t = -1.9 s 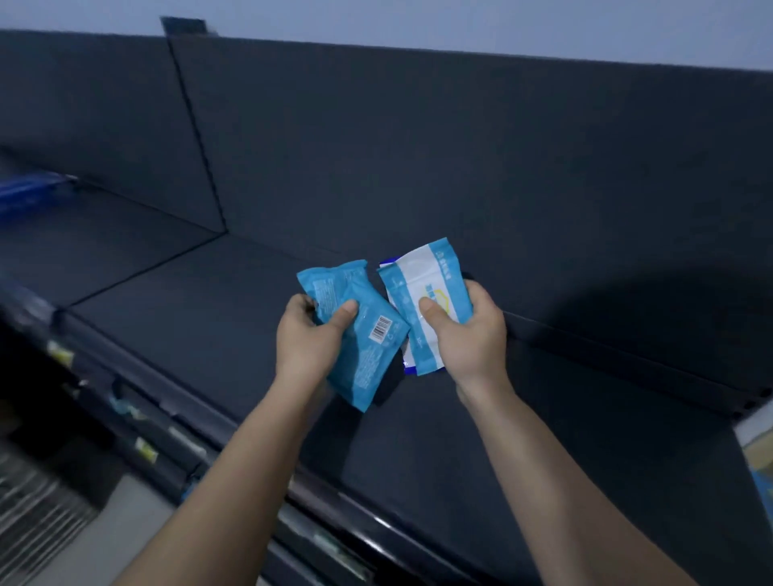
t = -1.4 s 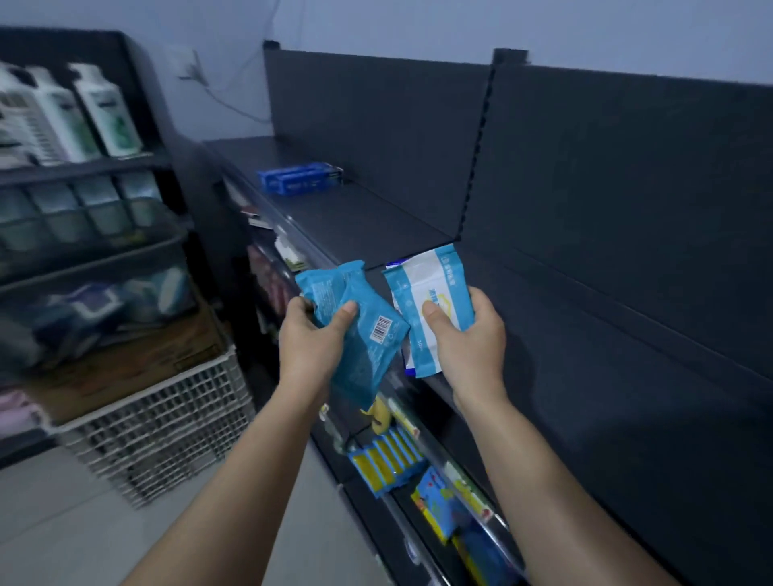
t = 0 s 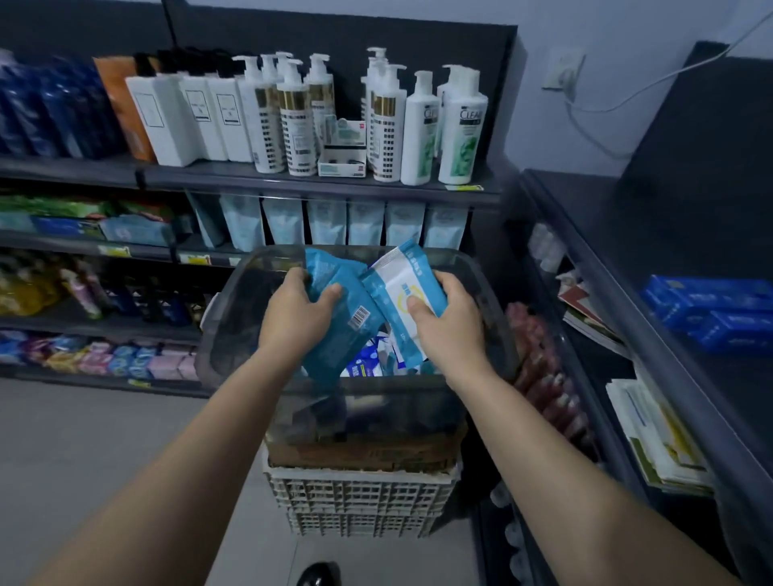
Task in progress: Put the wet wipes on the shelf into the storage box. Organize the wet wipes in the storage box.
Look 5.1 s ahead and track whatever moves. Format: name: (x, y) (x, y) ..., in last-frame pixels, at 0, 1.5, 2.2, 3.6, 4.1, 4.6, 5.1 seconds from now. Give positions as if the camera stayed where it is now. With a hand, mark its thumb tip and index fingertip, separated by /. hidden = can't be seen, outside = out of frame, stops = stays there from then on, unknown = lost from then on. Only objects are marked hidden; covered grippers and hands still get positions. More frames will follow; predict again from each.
bunch of blue and white wipe packs: hidden (407, 353) (386, 325) (324, 313) (324, 313) hidden hidden
bunch of teal wipe packs: hidden hidden hidden (401, 401) (405, 394) (334, 328) (331, 375)
left hand: (339, 278)/(321, 278) (402, 360)/(386, 346) (382, 314)/(373, 303) (399, 377)/(390, 339) (390, 389)/(396, 376) (312, 309)/(331, 303) (321, 348)/(343, 339)
right hand: (411, 294)/(419, 274) (397, 362)/(433, 343) (386, 320)/(394, 318) (428, 395)/(420, 356) (414, 377)/(421, 361) (348, 325)/(348, 319) (369, 370)/(385, 376)

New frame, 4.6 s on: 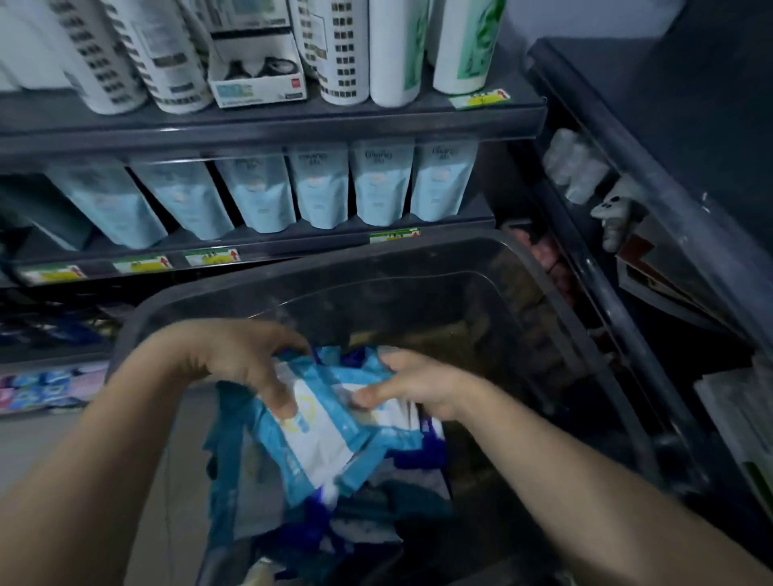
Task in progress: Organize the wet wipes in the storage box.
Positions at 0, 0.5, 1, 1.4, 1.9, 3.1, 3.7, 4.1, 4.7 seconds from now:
bunch of teal wipe packs: (332, 423) (339, 475) (407, 436) (388, 413) (380, 445) (424, 353) (437, 333) (428, 353) (434, 357)
teal and white wipe pack: hidden hidden hidden hidden hidden hidden (452, 430) (413, 493) (376, 401)
left hand: (288, 422)/(314, 377) (314, 446)/(340, 401) (402, 435)/(399, 405) (386, 413)/(382, 394) (393, 453)/(389, 418) (404, 339)/(401, 342) (439, 439)/(443, 395) (405, 478)/(419, 446) (370, 393)/(374, 353)
right hand: (355, 414)/(350, 396) (394, 452)/(415, 443) (459, 446)/(456, 418) (432, 407)/(436, 396) (468, 458)/(460, 432) (406, 366)/(418, 343) (440, 354)/(460, 325) (421, 368)/(439, 352) (398, 392)/(393, 388)

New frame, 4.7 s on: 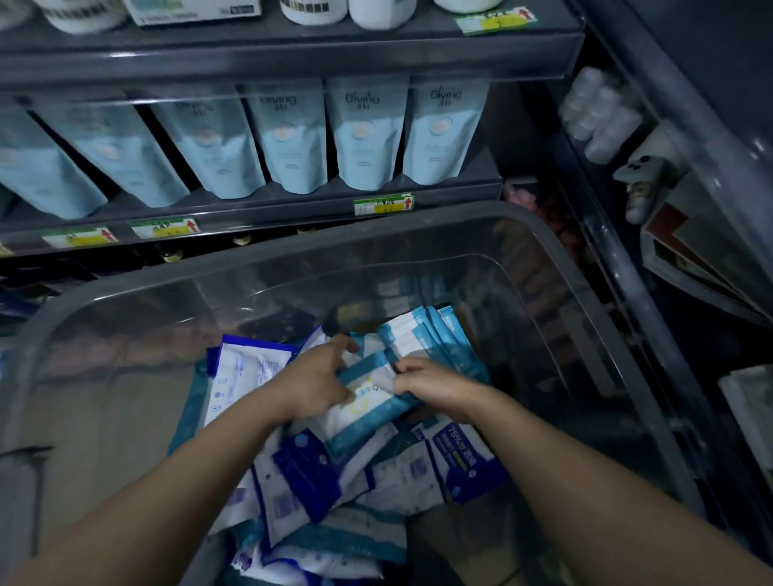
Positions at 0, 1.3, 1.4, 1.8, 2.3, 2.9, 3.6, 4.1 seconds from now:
teal and white wipe pack: (362, 402) (247, 410) (252, 413) (261, 414) (266, 415) (266, 412) (275, 415) (270, 401)
blue and white alcohol wipe pack: hidden (411, 464) (411, 472) (390, 460) (449, 474) (452, 501) (452, 501) hidden
blue and white alcohol wipe pack: hidden hidden hidden hidden (390, 484) (393, 467) (461, 456) (465, 478)
left hand: (355, 395)/(359, 345) (226, 412)/(223, 361) (231, 387)/(243, 337) (240, 387)/(253, 350) (245, 395)/(260, 359) (244, 404)/(260, 361) (253, 413)/(266, 362) (254, 420)/(246, 375)
right hand: (387, 391)/(382, 385) (385, 391)/(380, 382) (376, 434)/(371, 415) (399, 476)/(383, 421) (457, 447)/(447, 417) (395, 458)/(400, 445) (400, 438)/(422, 430) (316, 441)/(326, 350)

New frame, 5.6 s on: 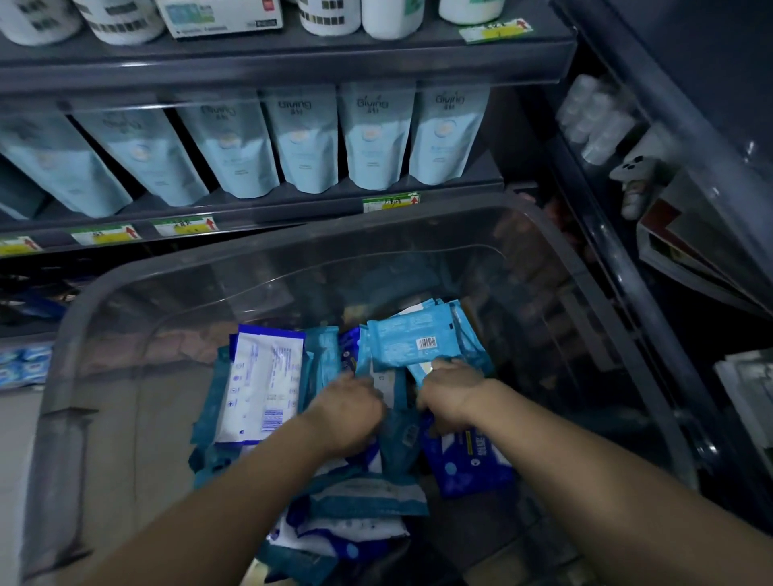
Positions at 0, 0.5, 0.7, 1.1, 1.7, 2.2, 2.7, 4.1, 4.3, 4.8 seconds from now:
teal and white wipe pack: (386, 405) (389, 389) (413, 390) (391, 353) (374, 362) (374, 362) (374, 362) hidden hidden hidden
blue and white alcohol wipe pack: (262, 384) (262, 384) (262, 384) (262, 384) (320, 373) (465, 427) (468, 432) (495, 463) stops
teal and white wipe pack: hidden hidden hidden hidden (284, 430) (322, 391) (404, 340) (397, 351) stops
teal and white wipe pack: (368, 497) (368, 497) (368, 497) (368, 497) (368, 497) (368, 497) (368, 497) (376, 512) (384, 495) (407, 322)
left hand: (374, 418)/(371, 412) (386, 417)/(393, 406) (389, 388)/(386, 380) (367, 401)/(380, 398) (332, 364)/(308, 341) (320, 413)/(303, 341) (371, 353)/(356, 302) (398, 539)/(383, 483) (380, 498)/(374, 474) (387, 352)/(395, 339)
right hand: (427, 431)/(426, 412) (438, 426)/(423, 404) (438, 427)/(427, 396) (421, 404)/(429, 401) (315, 393)/(326, 364) (466, 460)/(477, 425) (442, 421)/(452, 383) (454, 427)/(479, 401) stops

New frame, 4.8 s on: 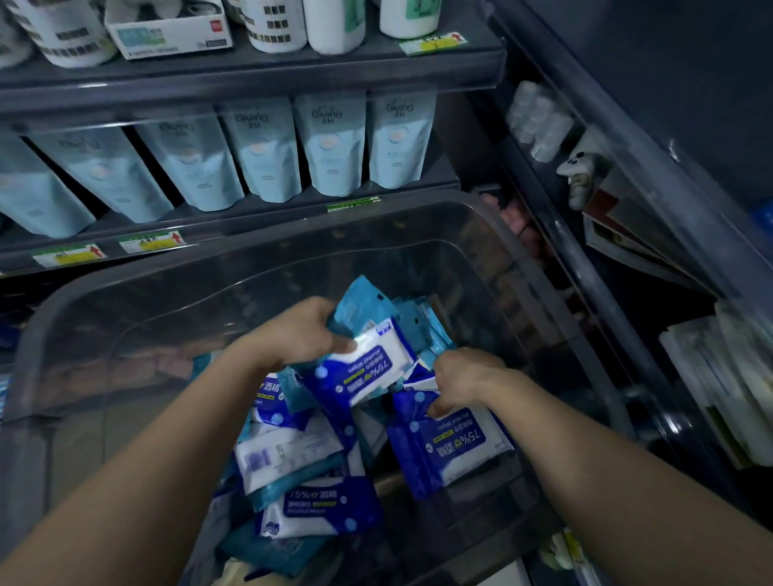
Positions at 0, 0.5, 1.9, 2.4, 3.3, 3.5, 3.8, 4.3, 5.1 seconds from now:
blue 75% alcohol wipe pack: (362, 366) (424, 423) (420, 440) (439, 448) hidden hidden hidden hidden hidden
teal and white wipe pack: (360, 308) (375, 400) (426, 344) stops
blue 75% alcohol wipe pack: hidden hidden (352, 443) (363, 342) (414, 448) (412, 447) (404, 453) (392, 445) hidden
blue and white alcohol wipe pack: (287, 449) (287, 449) (287, 449) (287, 449) (287, 449) (287, 449) (328, 458) (345, 355) (365, 435)
teal and white wipe pack: hidden hidden hidden hidden hidden hidden hidden (314, 449) (299, 465)
left hand: (353, 345)/(360, 333) (401, 412)/(388, 395) (348, 431)/(361, 394) (357, 334)/(352, 328) (353, 333)/(340, 321) (327, 357)/(331, 336) (345, 466)/(337, 412) (334, 358)/(344, 346) (315, 464)/(325, 415)
right hand: (428, 416)/(447, 391) (426, 353)/(433, 371) (396, 419)/(425, 389) (406, 310)/(389, 326) (415, 416)/(421, 386) (416, 417)/(416, 384) (408, 425)/(402, 399) (380, 377)/(381, 383) (383, 444)/(386, 436)

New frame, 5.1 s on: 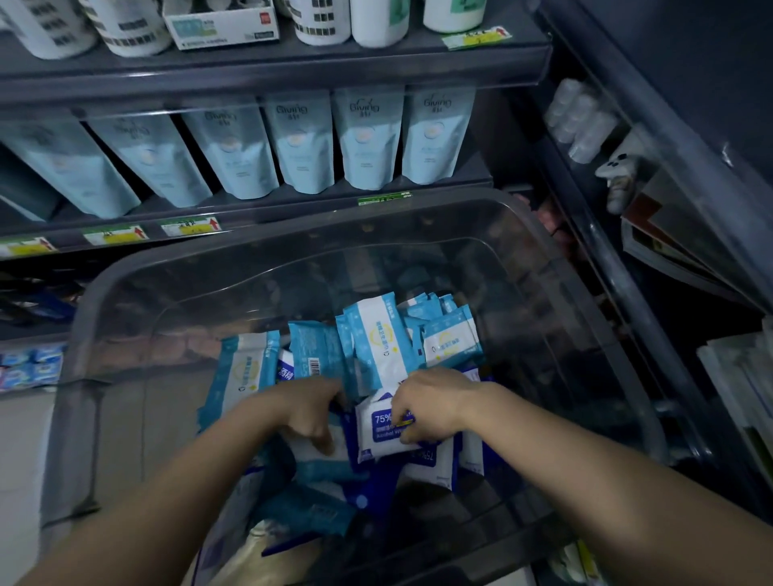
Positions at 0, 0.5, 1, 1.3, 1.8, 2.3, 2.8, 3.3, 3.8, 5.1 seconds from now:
blue and white alcohol wipe pack: (386, 425) (390, 422) (387, 431) (382, 437) (386, 432) (395, 391) (402, 426) stops
teal and white wipe pack: (320, 449) (381, 339) (394, 331) (389, 340) (389, 340) (389, 340) (389, 340) (389, 340) (389, 340) hidden
teal wipe pack with barcode: (308, 510) (308, 510) (308, 510) (308, 510) (308, 510) (308, 510) (341, 497) (344, 439) (408, 293) (400, 317)
teal wipe pack with white stripe: (244, 375) (244, 375) (244, 375) (244, 375) (244, 375) (244, 375) (244, 375) (244, 375) (244, 375) (261, 364)
left hand: (334, 450)/(345, 404) (373, 333)/(369, 312) (373, 325)/(372, 315) (369, 364)/(371, 362) (384, 439)/(356, 420) (376, 384)/(385, 399) (364, 482)/(359, 434) (355, 407)/(344, 408) (361, 405)/(371, 398) (295, 407)/(254, 345)
right hand: (402, 437)/(405, 430) (398, 432)/(394, 415) (405, 441)/(403, 425) (402, 440)/(410, 426) (395, 453)/(391, 434) (426, 396)/(388, 383) (412, 478)/(390, 412) (370, 443)/(369, 414) (427, 310)/(408, 287) (432, 333)/(456, 297)

